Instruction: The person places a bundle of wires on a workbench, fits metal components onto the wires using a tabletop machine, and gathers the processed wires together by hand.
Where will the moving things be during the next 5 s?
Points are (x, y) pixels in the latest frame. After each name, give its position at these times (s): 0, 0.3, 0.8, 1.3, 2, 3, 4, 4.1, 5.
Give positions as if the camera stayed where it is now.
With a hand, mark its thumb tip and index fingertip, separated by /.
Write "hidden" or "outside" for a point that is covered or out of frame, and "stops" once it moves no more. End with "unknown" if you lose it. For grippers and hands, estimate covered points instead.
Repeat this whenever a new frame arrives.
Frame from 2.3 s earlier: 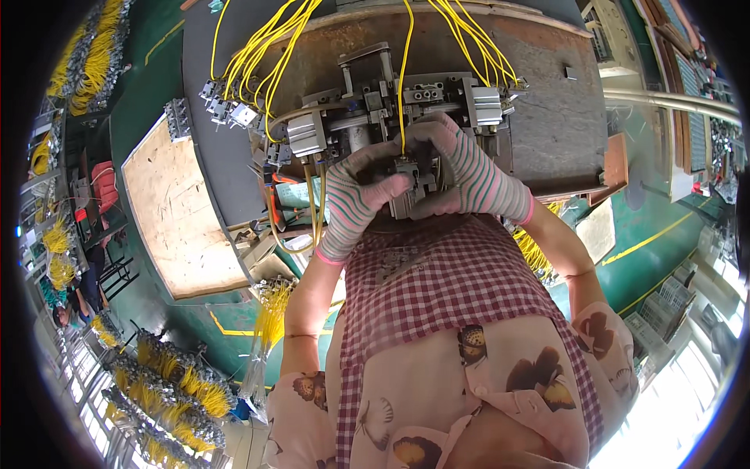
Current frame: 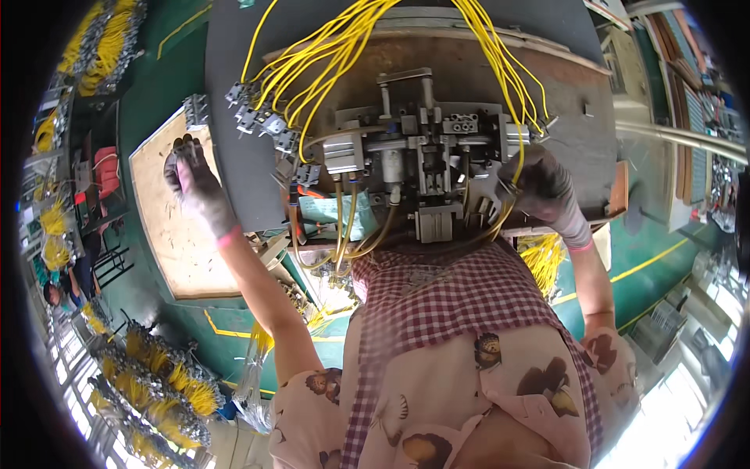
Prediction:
yellow wire: (516, 117) (474, 110) (445, 112) (442, 108) (410, 72) (401, 61) hidden hidden hidden
yellow wire: hidden hidden hidden hidden hidden (537, 132) (502, 93) (499, 97) (465, 113)
small metal block: (185, 150) (436, 185) (449, 206) (436, 200) (428, 156) (414, 131) hidden hidden hidden
small metal block: hidden hidden hidden hidden hidden hidden (187, 143) (291, 183) (449, 205)
left hand: (191, 155)/(182, 151) (447, 216)/(425, 143) (449, 227)/(435, 173) (445, 220)/(424, 159) (425, 176)/(426, 155) (414, 136)/(420, 125) (200, 155)/(187, 145) (330, 187)/(299, 146) (456, 230)/(437, 168)
right hand: (517, 201)/(511, 170) (467, 206)/(473, 162) (456, 233)/(457, 177) (449, 213)/(449, 165) (473, 150)/(473, 120) (553, 209)/(538, 183) (494, 189)/(496, 157) (475, 193)/(480, 161) (452, 223)/(457, 173)

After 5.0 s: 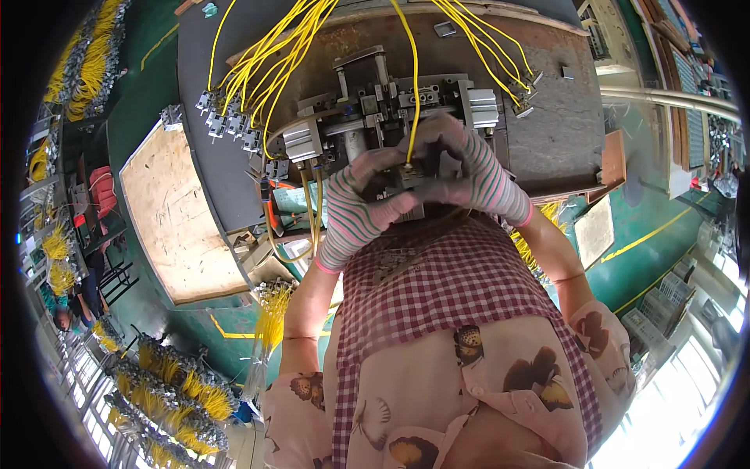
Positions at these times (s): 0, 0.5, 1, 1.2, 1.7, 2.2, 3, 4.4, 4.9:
yellow wire: (416, 82) (389, 56) (375, 49) (389, 52) (372, 38) hidden hidden hidden hidden
yellow wire: hidden hidden hidden hidden hidden (498, 95) (472, 99) (437, 82) (437, 84)
small metal block: (409, 178) (393, 147) (391, 130) (395, 133) (378, 100) hidden hidden hidden hidden
small metal block: (171, 116) (171, 116) (171, 116) (171, 116) (171, 116) (171, 116) (188, 137) (389, 166) (407, 171)
left hand: (419, 204)/(394, 142) (392, 163)/(382, 135) (387, 157)/(388, 132) (393, 155)/(388, 126) (370, 95)/(376, 95) (172, 149)/(172, 149) (174, 156)/(171, 121) (401, 201)/(366, 125) (417, 211)/(392, 129)
right hand: (414, 197)/(412, 144) (401, 150)/(401, 108) (387, 105)/(388, 90) (406, 105)/(404, 91) (529, 111)/(528, 94) (569, 139)/(542, 135) (544, 167)/(518, 160) (415, 187)/(419, 142) (408, 197)/(416, 146)

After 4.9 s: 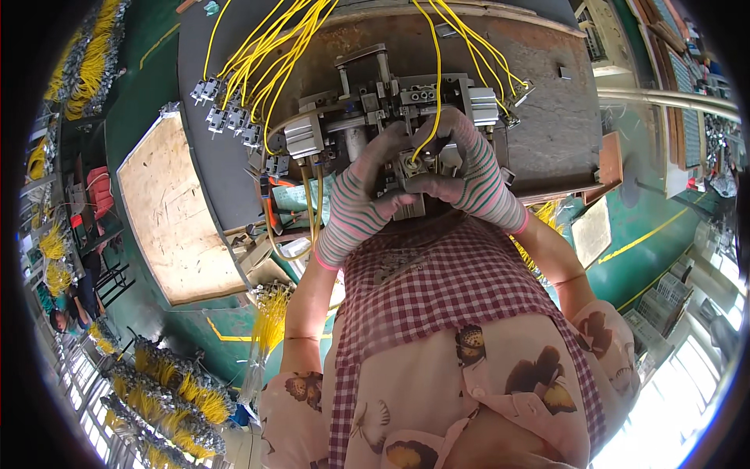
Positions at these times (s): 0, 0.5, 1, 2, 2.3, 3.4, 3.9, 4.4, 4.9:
large bundle of yellow wires with metal blocks: (267, 56) (267, 56) (267, 56) (267, 56) (267, 56) (297, 18) (283, 54) stops
small bunch of yellow wires: (478, 45) (478, 45) (478, 45) (478, 45) (478, 45) (436, 8) (433, 1) (440, 12) (441, 12)
yellow wire: (439, 80) (433, 83) (430, 56) (419, 59) (418, 38) hidden hidden hidden hidden
small metal block: (409, 166) (413, 179) (399, 140) (399, 139) (396, 130) hidden hidden hidden hidden
left hand: (419, 205)/(395, 124) (421, 206)/(400, 153) (402, 152)/(383, 122) (396, 145)/(394, 127) (403, 140)/(385, 112) (290, 69)/(259, 4) (262, 157)/(257, 155) (274, 145)/(261, 148) (218, 130)/(213, 131)
right hand: (410, 191)/(419, 140) (422, 198)/(421, 142) (408, 159)/(404, 111) (415, 106)/(417, 94) (503, 87)/(503, 79) (447, 45)/(454, 23) (449, 42)/(460, 26) stops

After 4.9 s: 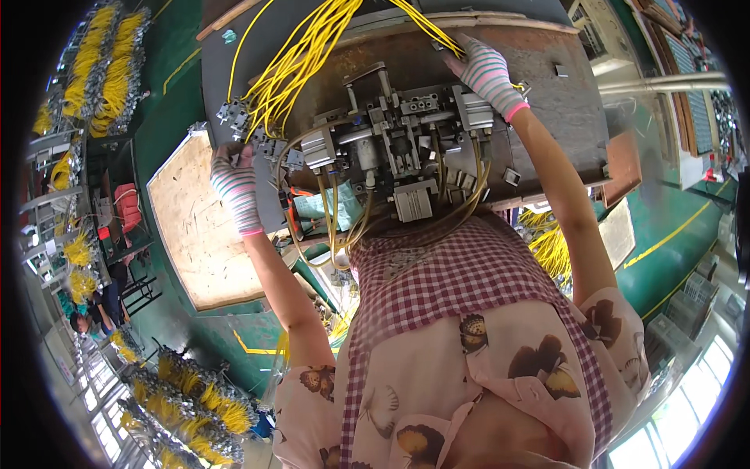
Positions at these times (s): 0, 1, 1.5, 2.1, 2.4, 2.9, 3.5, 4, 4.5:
large bundle of yellow wires with metal blocks: (293, 64) (293, 64) (293, 64) (293, 64) (293, 64) (309, 57) (287, 78) (296, 85) (306, 74)
small bunch of yellow wires: (431, 28) (490, 84) (490, 84) (490, 84) (490, 84) (407, 16) (463, 58) (485, 93) (492, 66)
left hand: (244, 145)/(239, 146) (265, 160)/(255, 156) (267, 157)/(258, 152) (269, 161)/(261, 154) (252, 151)/(219, 148) (343, 5)/outside (374, 21)/outside (374, 15)/(368, 8) (389, 7)/(384, 9)
right hand: (443, 55)/(455, 40) (387, 236)/(367, 210) (379, 239)/(355, 214) (415, 221)/(390, 193) (411, 197)/(379, 167) (394, 20)/outside outside outside/(396, 11) (508, 85)/(505, 69)

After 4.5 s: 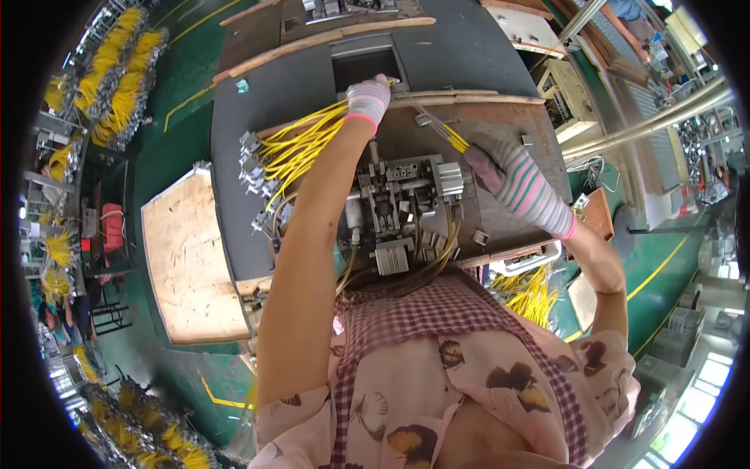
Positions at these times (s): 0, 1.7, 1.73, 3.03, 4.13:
large bundle of yellow wires with metal blocks: (302, 141) (334, 148) (334, 148) (288, 154) (200, 226)
small bunch of yellow wires: (459, 143) (571, 211) (562, 209) (532, 186) (520, 177)
left hand: (380, 85)/(375, 87) (553, 163)/(541, 104) (565, 173)/(556, 118) (416, 109)/(399, 62) (176, 129)/(180, 136)
right hand: (472, 158)/(471, 144) outside outside (583, 105)/(564, 94) (568, 88)/(537, 76)

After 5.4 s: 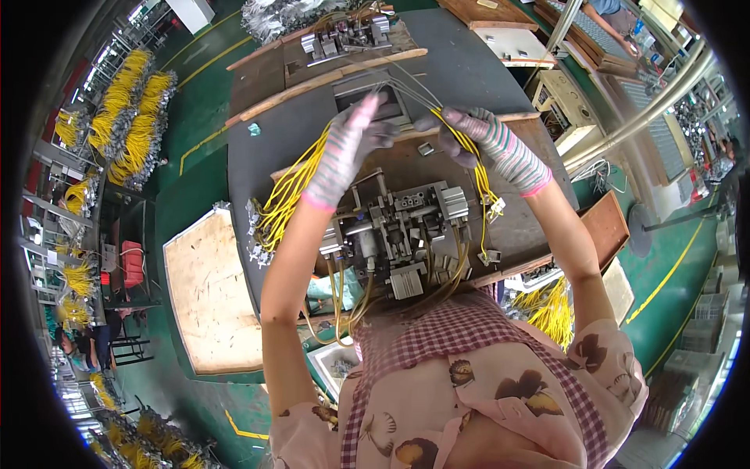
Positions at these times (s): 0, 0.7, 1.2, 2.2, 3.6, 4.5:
small bunch of yellow wires: (471, 150) (463, 157) (443, 168) (140, 348) (220, 284) (220, 284)
yellow wire: (483, 217) (489, 220) (471, 155) (486, 141) (399, 262) (464, 247)
left hand: (387, 111)/(377, 97) (409, 77)/(427, 86) (401, 86)/(423, 90) (46, 296)/(48, 264) (331, 168)/(359, 168) (342, 125)/(339, 116)
right hand: (448, 110)/(424, 125) (449, 116)/(446, 106) (460, 104)/(448, 98) (503, 22)/(495, 17) (397, 172)/(381, 145) (377, 145)/(357, 130)

